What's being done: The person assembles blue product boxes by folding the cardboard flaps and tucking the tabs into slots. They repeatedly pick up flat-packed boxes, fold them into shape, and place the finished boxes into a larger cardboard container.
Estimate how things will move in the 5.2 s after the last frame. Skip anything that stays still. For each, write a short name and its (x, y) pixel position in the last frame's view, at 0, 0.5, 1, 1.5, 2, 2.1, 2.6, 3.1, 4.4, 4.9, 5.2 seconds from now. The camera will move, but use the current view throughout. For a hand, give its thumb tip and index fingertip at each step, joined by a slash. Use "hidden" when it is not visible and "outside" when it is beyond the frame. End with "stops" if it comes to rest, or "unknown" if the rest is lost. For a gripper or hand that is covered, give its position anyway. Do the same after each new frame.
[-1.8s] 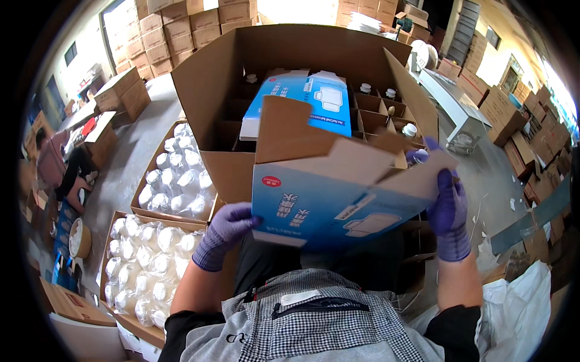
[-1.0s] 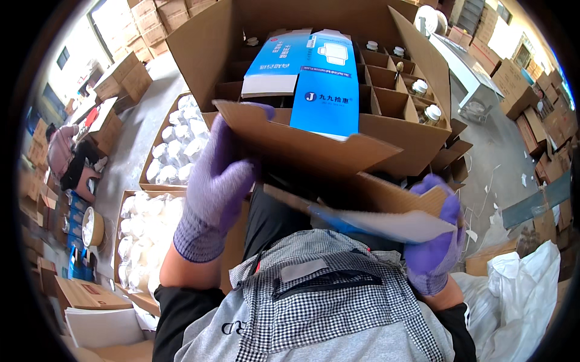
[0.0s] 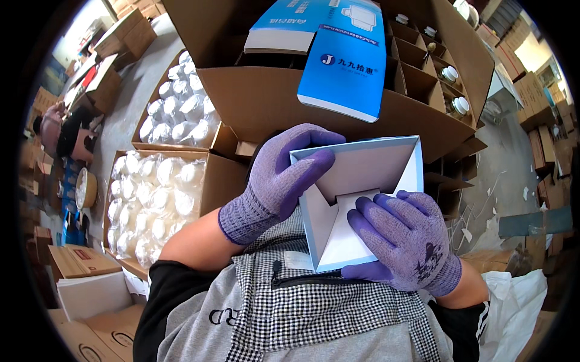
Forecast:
blue cardboard product box: (358, 201) (417, 286) (505, 230) (448, 239) (444, 233) stops
blue cardboard product box: (322, 36) (322, 36) (322, 36) (322, 36) (322, 36) (322, 36) (324, 33) (324, 31) (335, 182) (386, 234) (404, 236)
left hand: (328, 159)/(335, 142) (472, 270)/(482, 232) (342, 164)/(351, 164) (338, 179)/(343, 180) (360, 190)/(369, 174) (359, 173)/(385, 137) (336, 122)/(342, 104) (348, 105)/(342, 94) (220, 102)/(236, 88) (317, 290)/(351, 210) (375, 249)/(392, 185)
right hand: (345, 272)/(356, 218) (414, 150)/(405, 138) (528, 211)/(525, 222) (434, 250)/(443, 253) (420, 257)/(421, 247) (437, 257)/(437, 249) (396, 179)/(396, 162) (385, 155)/(372, 145) (486, 222)/(439, 185) (471, 217)/(465, 196) (450, 225)/(472, 209)

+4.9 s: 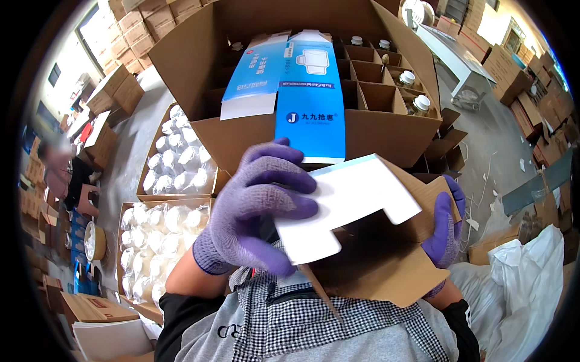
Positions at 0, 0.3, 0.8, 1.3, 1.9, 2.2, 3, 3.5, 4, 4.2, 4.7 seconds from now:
blue cardboard product box: (362, 226) (378, 223) (349, 216) (347, 221) (425, 229) (529, 188) (458, 191) (462, 180) stops
blue cardboard product box: (285, 83) (285, 83) (285, 83) (285, 83) (285, 83) (285, 83) (285, 83) (318, 76) (315, 112) (322, 105) (320, 179)
left hand: (300, 272)/(317, 204) (332, 223)/(349, 179) (320, 212)/(327, 185) (318, 193)/(319, 164) (409, 137)/(428, 105) (318, 153)/(335, 151) (331, 204)/(334, 203) (351, 160)/(351, 112) (340, 230)/(350, 216) (285, 162)/(258, 126) (233, 125)/(233, 112)
right hand: (447, 195)/(438, 179) (428, 208)/(447, 188) (383, 279)/(379, 225) (344, 291)/(345, 235) (435, 123)/(438, 132) (550, 149)/(558, 164) (450, 206)/(453, 206) (486, 181)/(487, 176) (384, 147)/(359, 147) (367, 181)/(357, 174) (452, 188)/(409, 166)

